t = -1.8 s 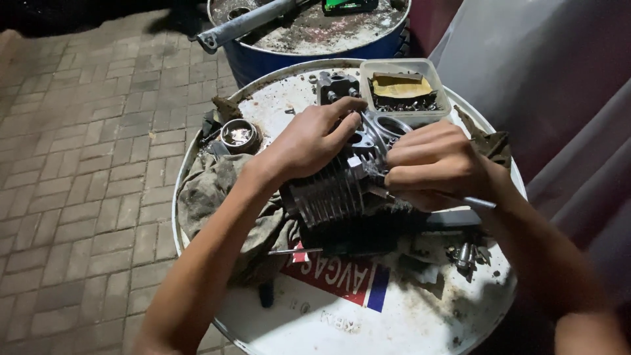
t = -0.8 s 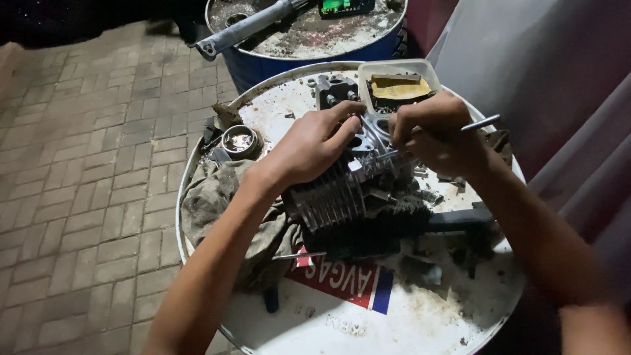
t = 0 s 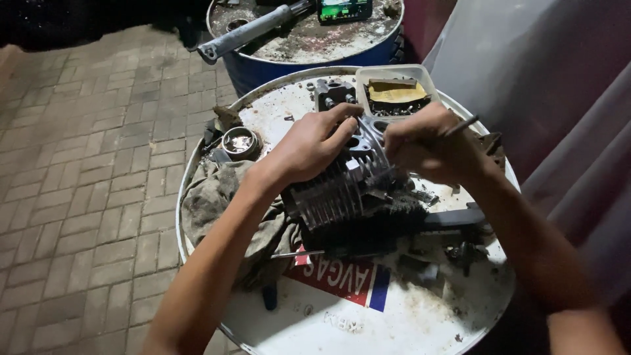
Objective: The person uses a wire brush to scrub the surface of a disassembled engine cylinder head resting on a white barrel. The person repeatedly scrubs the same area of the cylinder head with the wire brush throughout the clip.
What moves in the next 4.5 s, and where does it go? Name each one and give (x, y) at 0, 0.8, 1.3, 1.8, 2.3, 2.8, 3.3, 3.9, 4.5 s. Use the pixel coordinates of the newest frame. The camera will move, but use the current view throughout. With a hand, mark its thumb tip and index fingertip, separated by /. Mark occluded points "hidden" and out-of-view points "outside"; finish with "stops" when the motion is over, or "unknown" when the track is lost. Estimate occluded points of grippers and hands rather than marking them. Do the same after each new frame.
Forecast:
small wire brush with gray handle: (426, 147) (423, 131) (429, 133) (437, 138) (444, 131) (439, 149) (470, 131) (444, 135) (441, 137)
right hand: (386, 147)/(394, 168) (396, 121)/(394, 142) (398, 125)/(396, 148) (398, 135)/(406, 159) (410, 124)/(410, 144) (399, 147)/(411, 169) (460, 126)/(432, 120) (405, 129)/(407, 150) (405, 132)/(405, 154)

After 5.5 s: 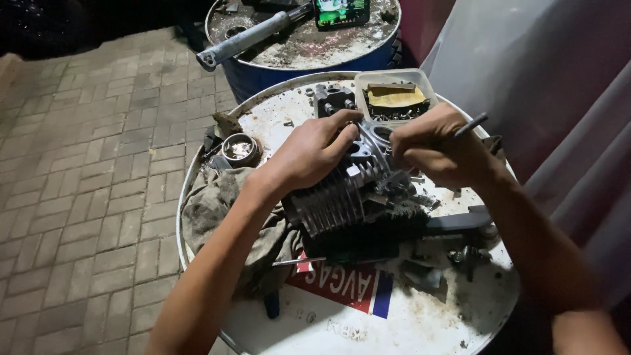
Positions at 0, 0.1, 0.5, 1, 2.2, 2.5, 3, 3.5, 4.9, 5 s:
small wire brush with gray handle: (436, 148) (444, 134) (440, 140) (435, 177) (446, 126) (438, 132) (439, 144) (438, 122) (437, 154) (436, 154)
right hand: (403, 150)/(405, 171) (409, 135)/(405, 153) (402, 132)/(402, 151) (398, 159)/(389, 176) (419, 115)/(410, 134) (410, 120)/(398, 135) (410, 127)/(398, 143) (407, 116)/(404, 129) (395, 147)/(401, 172) (393, 143)/(398, 168)

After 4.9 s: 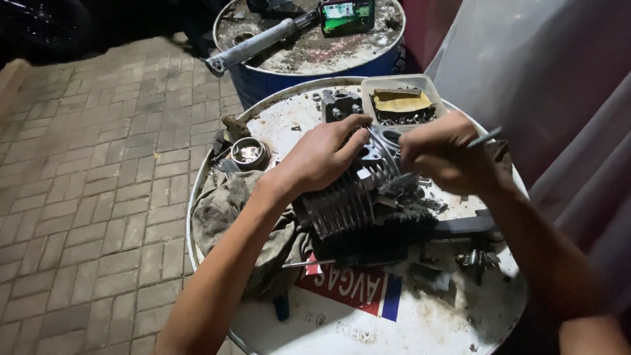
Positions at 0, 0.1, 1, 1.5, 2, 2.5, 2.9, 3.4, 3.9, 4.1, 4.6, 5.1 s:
small wire brush with gray handle: (446, 157) (444, 157) (444, 181) (445, 178) (433, 136) (434, 173) (435, 203) (447, 168) (445, 146) (440, 146) (439, 141) (425, 140)
right hand: (404, 150)/(410, 175) (401, 147)/(406, 170) (403, 159)/(405, 178) (400, 172)/(397, 182) (406, 128)/(400, 144) (396, 151)/(392, 174) (398, 187)/(392, 197) (410, 154)/(394, 154) (433, 147)/(412, 152) (417, 134)/(412, 154) (418, 122)/(419, 144) (411, 133)/(411, 145)

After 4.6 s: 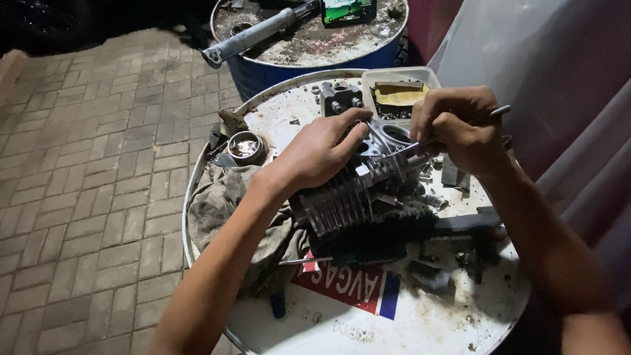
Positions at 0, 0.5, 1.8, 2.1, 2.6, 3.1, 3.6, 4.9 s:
small wire brush with gray handle: (444, 137) (428, 136) (424, 211) (432, 199) (440, 207) (450, 190) (439, 203) (448, 159)
right hand: (422, 117)/(422, 140) (414, 128)/(414, 141) (380, 192)/(390, 200) (394, 187)/(394, 193) (404, 200)/(421, 200) (421, 178)/(421, 196) (397, 192)/(389, 201) (416, 146)/(414, 170)

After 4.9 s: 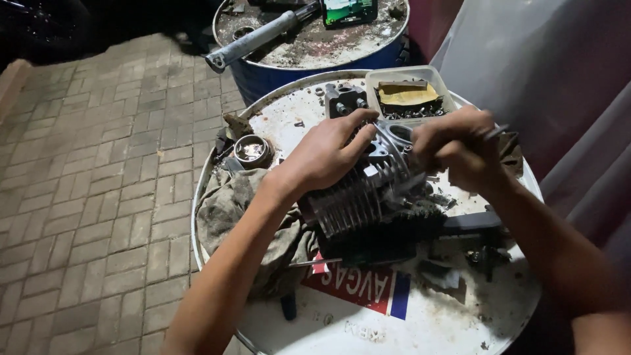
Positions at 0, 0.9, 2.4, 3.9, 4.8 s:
small wire brush with gray handle: (456, 158) (437, 126) (445, 145) (434, 167) (414, 133)
right hand: (423, 146)/(421, 169) (429, 93)/(413, 129) (439, 136)/(408, 151) (391, 148)/(417, 170) (370, 134)/(397, 151)

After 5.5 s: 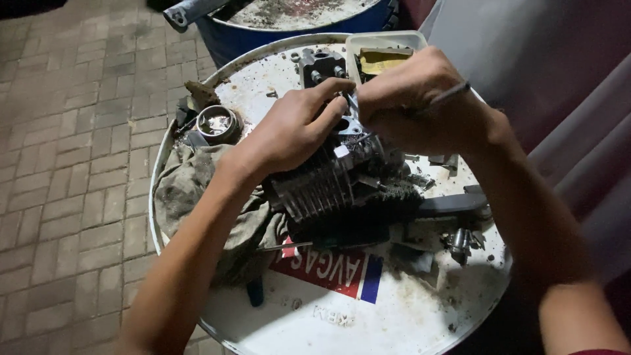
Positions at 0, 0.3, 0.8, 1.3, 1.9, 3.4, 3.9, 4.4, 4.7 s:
small wire brush with gray handle: (412, 114) (413, 126) (430, 109) (395, 187) (414, 134) hidden hidden hidden hidden
right hand: (363, 106)/(381, 129) (367, 108)/(405, 130) (373, 107)/(399, 135) (345, 190)/(360, 202) (361, 132)/(379, 145) unknown

